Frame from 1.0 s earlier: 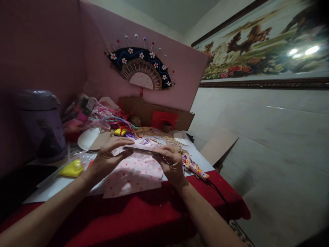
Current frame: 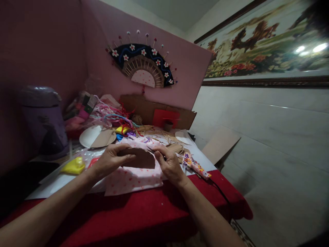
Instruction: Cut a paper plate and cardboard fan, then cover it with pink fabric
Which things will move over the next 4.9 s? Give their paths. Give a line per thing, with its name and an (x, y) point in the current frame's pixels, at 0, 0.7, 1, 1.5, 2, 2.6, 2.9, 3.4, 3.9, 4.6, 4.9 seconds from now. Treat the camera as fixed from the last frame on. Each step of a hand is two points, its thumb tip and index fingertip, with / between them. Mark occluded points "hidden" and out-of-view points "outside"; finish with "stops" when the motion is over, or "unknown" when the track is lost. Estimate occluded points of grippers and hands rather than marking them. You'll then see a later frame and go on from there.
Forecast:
brown cardboard semicircle: (137, 158) (137, 161) (137, 162) (137, 160) (137, 161) (137, 162) (137, 161) (138, 162) (138, 160) (136, 176) (136, 176)
small black thread snips: (156, 152) (152, 157) (152, 156) (153, 156) (151, 158) (151, 157) (151, 156) (151, 156) (161, 149) (154, 160) (153, 161)
right hand: (155, 152)/(150, 151) (150, 158)/(149, 154) (150, 158)/(148, 156) (151, 158)/(150, 154) (148, 160)/(147, 156) (149, 159)/(148, 155) (149, 159)/(149, 155) (149, 159)/(148, 157) (161, 150)/(157, 149) (151, 166)/(151, 164) (149, 170)/(149, 168)

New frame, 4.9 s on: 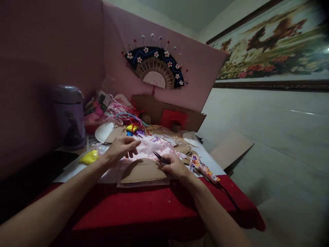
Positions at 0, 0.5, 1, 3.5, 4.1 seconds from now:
brown cardboard semicircle: (144, 171) (144, 171) (144, 171) (112, 134) (110, 139)
small black thread snips: (162, 158) (161, 160) (161, 161) (166, 154) (158, 172)
left hand: (142, 141)/(138, 149) (143, 144)/(139, 150) (143, 145)/(139, 152) (122, 132)/(123, 135) (135, 181)/(137, 181)
right hand: (157, 167)/(158, 165) (157, 169)/(157, 167) (157, 168)/(158, 167) (160, 158)/(161, 161) (157, 179)/(153, 178)

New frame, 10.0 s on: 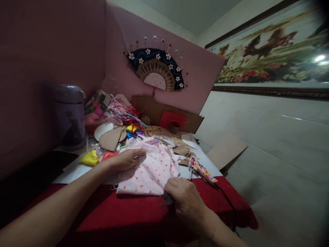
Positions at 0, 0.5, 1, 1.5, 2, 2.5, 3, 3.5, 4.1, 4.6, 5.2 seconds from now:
small black thread snips: (168, 199) (164, 176) (165, 177) (164, 179) (163, 180) (163, 179) (163, 180) (163, 180) (170, 181) (189, 214) (182, 154)
left hand: (141, 158)/(148, 155) (136, 160)/(146, 161) (123, 190)/(125, 200) (138, 186)/(145, 194) (135, 192)/(141, 200) (132, 177)/(135, 186) (141, 183)/(146, 184) (141, 190)/(129, 207) (143, 195)/(155, 180) (145, 217)/(161, 198) (133, 147)/(131, 149)
right hand: (163, 192)/(164, 194) (164, 179)/(156, 170) (165, 177)/(158, 176) (162, 177)/(158, 180) (163, 178)/(158, 179) (163, 180)/(158, 179) (163, 179)/(157, 178) (162, 180)/(158, 179) (166, 181)/(160, 178) (183, 204)/(172, 201) (173, 152)/(165, 156)

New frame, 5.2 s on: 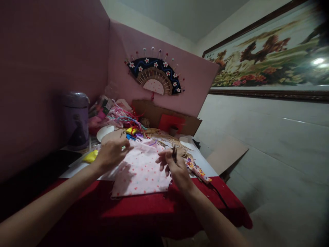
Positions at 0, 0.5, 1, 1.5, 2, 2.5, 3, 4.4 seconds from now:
brown cardboard semicircle: (111, 137) (116, 135) (140, 171) (142, 178) (142, 181) stops
small black thread snips: (174, 154) (163, 152) (166, 151) (163, 153) (162, 155) (162, 155) (162, 156) (153, 168)
left hand: (132, 147)/(130, 149) (122, 139)/(114, 132) (148, 164)/(150, 159) (151, 171)/(151, 169) (151, 173)/(153, 170) (149, 172)/(152, 171) (140, 159)/(137, 161) (140, 173)/(140, 169)
right hand: (166, 151)/(160, 156) (159, 149)/(157, 153) (161, 147)/(159, 152) (157, 149)/(156, 157) (155, 151)/(155, 158) (155, 152)/(155, 159) (154, 153)/(155, 160) (146, 173)/(147, 173)

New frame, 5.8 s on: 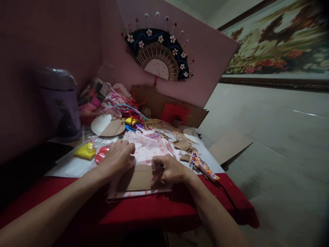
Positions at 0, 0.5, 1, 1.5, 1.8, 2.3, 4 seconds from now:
small black thread snips: (158, 167) (156, 173) (156, 173) (155, 174) stops
left hand: (133, 157)/(134, 156) (140, 172)/(137, 168) (140, 173)/(137, 169) (140, 172)/(136, 169) (134, 166)/(133, 165) (113, 182)/(108, 184) unknown
right hand: (152, 185)/(157, 173) (151, 197)/(156, 177) (152, 194)/(156, 177) (148, 194)/(148, 176) (145, 193)/(144, 180) stops

